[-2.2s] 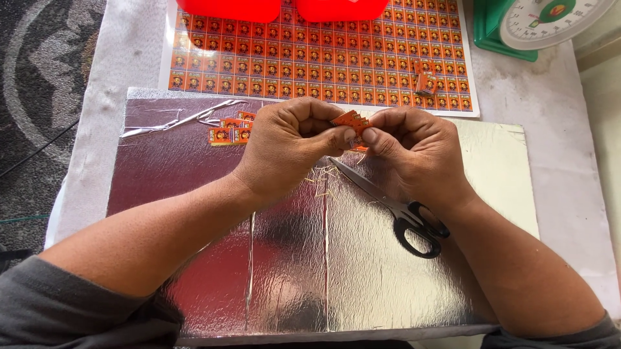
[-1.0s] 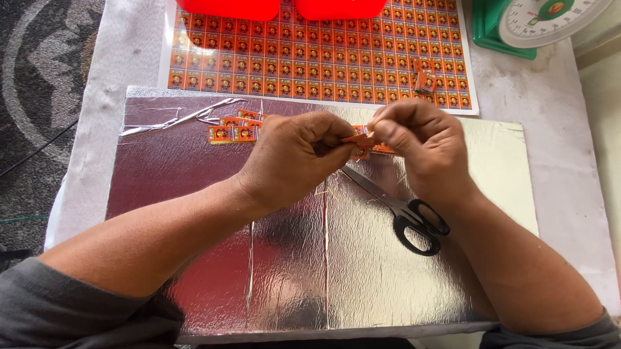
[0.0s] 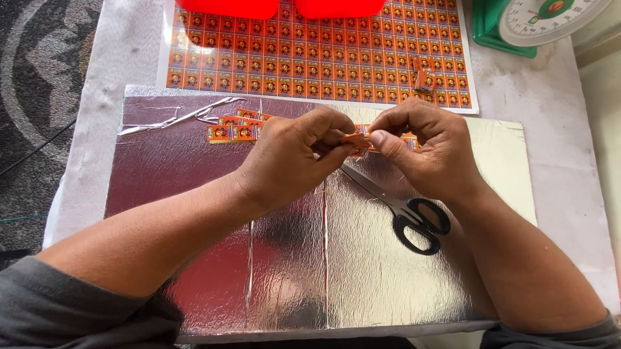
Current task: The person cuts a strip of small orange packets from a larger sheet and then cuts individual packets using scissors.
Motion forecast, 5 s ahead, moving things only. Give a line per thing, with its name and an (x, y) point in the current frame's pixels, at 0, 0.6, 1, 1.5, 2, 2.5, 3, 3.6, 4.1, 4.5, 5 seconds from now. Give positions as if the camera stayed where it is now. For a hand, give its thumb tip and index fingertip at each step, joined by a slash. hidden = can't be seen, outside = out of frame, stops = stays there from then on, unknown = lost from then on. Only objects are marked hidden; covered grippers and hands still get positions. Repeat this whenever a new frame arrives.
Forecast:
black-handled scissors: (396, 205) (396, 205) (393, 201) (426, 203) (442, 167) (428, 163) (410, 149) (395, 123) stops
small stack of orange packets: (357, 142) (358, 144) (354, 140) (352, 134) (356, 137) (357, 142) (359, 147) (365, 146) (365, 134) (366, 143) (372, 142)
left hand: (354, 151)/(351, 134) (356, 156)/(352, 135) (353, 151)/(346, 130) (352, 140)/(341, 120) (351, 150)/(348, 130) (350, 154)/(350, 144) (350, 159)/(355, 149) (363, 163)/(360, 150) (359, 144)/(354, 129) (362, 154)/(356, 142) (361, 158)/(357, 143)
right hand: (376, 135)/(374, 133) (400, 120)/(406, 111) (425, 231)/(398, 188) (445, 240)/(434, 202) (434, 203)/(448, 167) (436, 189)/(437, 172) (408, 178)/(411, 170) (393, 149)/(396, 138) (388, 151)/(390, 138) (382, 156)/(381, 145) (397, 145)/(399, 139)

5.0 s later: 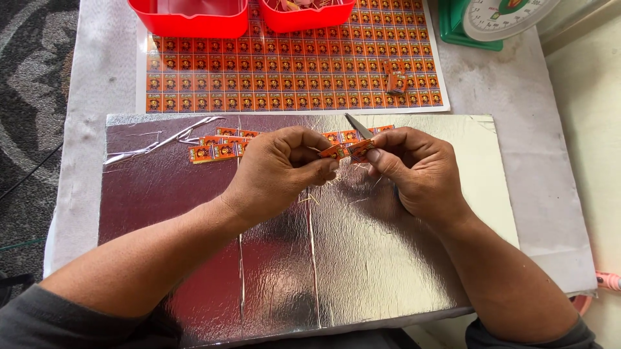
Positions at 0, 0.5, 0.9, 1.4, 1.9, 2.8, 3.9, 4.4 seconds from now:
small stack of orange packets: (346, 149) (350, 154) (340, 160) (347, 157) (345, 163) (347, 152) (347, 163) (342, 158)
left hand: (337, 165)/(333, 151) (346, 178)/(345, 145) (340, 173)/(341, 151) (349, 178)/(349, 165) (343, 177)/(347, 169) (335, 160)/(338, 154) (345, 174)/(338, 174) (344, 163)/(336, 168)
right hand: (369, 151)/(371, 145) (367, 147)/(369, 143) (351, 168)/(353, 160) (355, 163)/(357, 157) (355, 164)/(350, 156) (362, 159)/(366, 151) (346, 171)/(346, 147) (332, 176)/(339, 140)

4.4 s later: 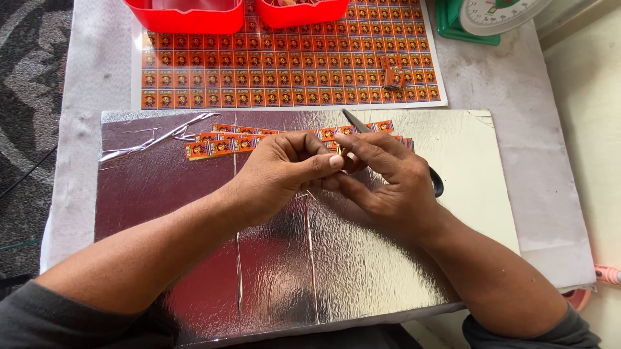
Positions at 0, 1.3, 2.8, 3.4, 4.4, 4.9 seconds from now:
small stack of orange packets: (342, 153) (346, 162) (345, 166) (344, 162) (342, 171) (351, 172)
left hand: (343, 158)/(335, 164) (346, 179)/(339, 172) (340, 174)/(337, 165) (343, 175)/(337, 164) (341, 179)/(328, 173) (336, 179)/(326, 170)
right hand: (332, 172)/(338, 135) (331, 175)/(338, 141) (349, 167)/(351, 148) (352, 161)/(349, 141) (333, 187)/(341, 158) (366, 172)/(364, 164)

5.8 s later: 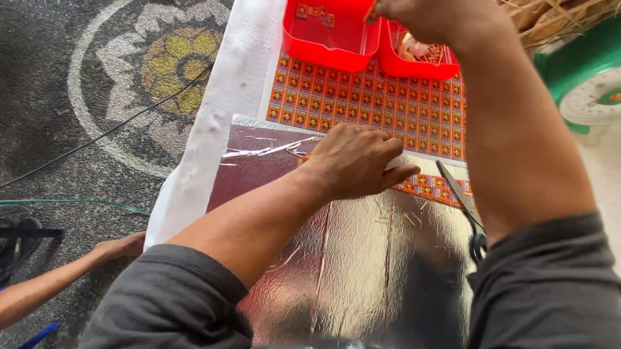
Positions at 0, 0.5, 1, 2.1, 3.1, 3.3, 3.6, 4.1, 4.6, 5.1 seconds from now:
black-handled scissors: (470, 215) (470, 215) (470, 215) (470, 215) (470, 215) (470, 215) (470, 215) (470, 215) (470, 215) (506, 230)
small stack of orange packets: (372, 14) (351, 18) (351, 23) (351, 23) hidden hidden hidden hidden hidden hidden
small orange packet piece: hidden hidden hidden (495, 142) (472, 194) (469, 198) (462, 200) (447, 179) (444, 192) (439, 191)
small orange packet piece: hidden hidden hidden hidden hidden hidden hidden (475, 187) (469, 191) (436, 197)
left hand: (418, 171)/(387, 158) (415, 167)/(386, 155) (416, 166)/(386, 157) (412, 172)/(381, 164) (467, 218)/(465, 191) (464, 212)/(471, 202) (455, 209)/(456, 203) (441, 180)/(444, 181) (443, 193)/(435, 189) (439, 200)/(435, 187)
right hand: (383, 8)/(398, 12) (356, 6)/(355, 8) unknown

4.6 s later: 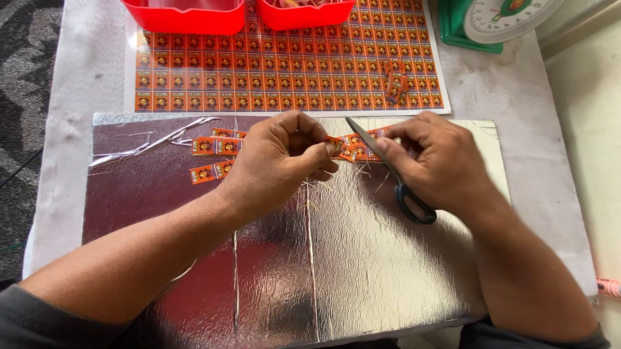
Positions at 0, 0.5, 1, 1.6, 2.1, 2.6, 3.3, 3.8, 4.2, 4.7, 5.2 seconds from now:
black-handled scissors: (394, 170) (400, 170) (422, 143) (391, 175) (376, 208) (373, 211) stops
small orange packet piece: (336, 144) (334, 145) (336, 140) (309, 170) (305, 166) (309, 167) stops
small orange packet piece: (378, 138) (348, 152) stops
left hand: (334, 147)/(327, 144) (335, 154)/(330, 142) (337, 150)/(338, 144) (310, 178)/(311, 155) (307, 178)/(312, 172) (311, 177)/(314, 168) (313, 178)/(315, 172) stops
right hand: (380, 149)/(382, 141) (419, 200)/(411, 175) (429, 175)/(412, 141) (391, 204)/(377, 167) (378, 239)/(357, 202) (373, 239)/(351, 203) (368, 239)/(347, 202) stops

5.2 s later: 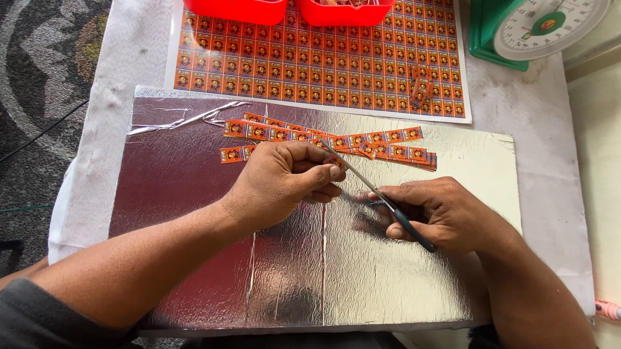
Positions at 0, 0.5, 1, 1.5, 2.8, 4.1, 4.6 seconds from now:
small orange packet piece: (336, 162) (336, 162) (338, 163) (342, 169) stops

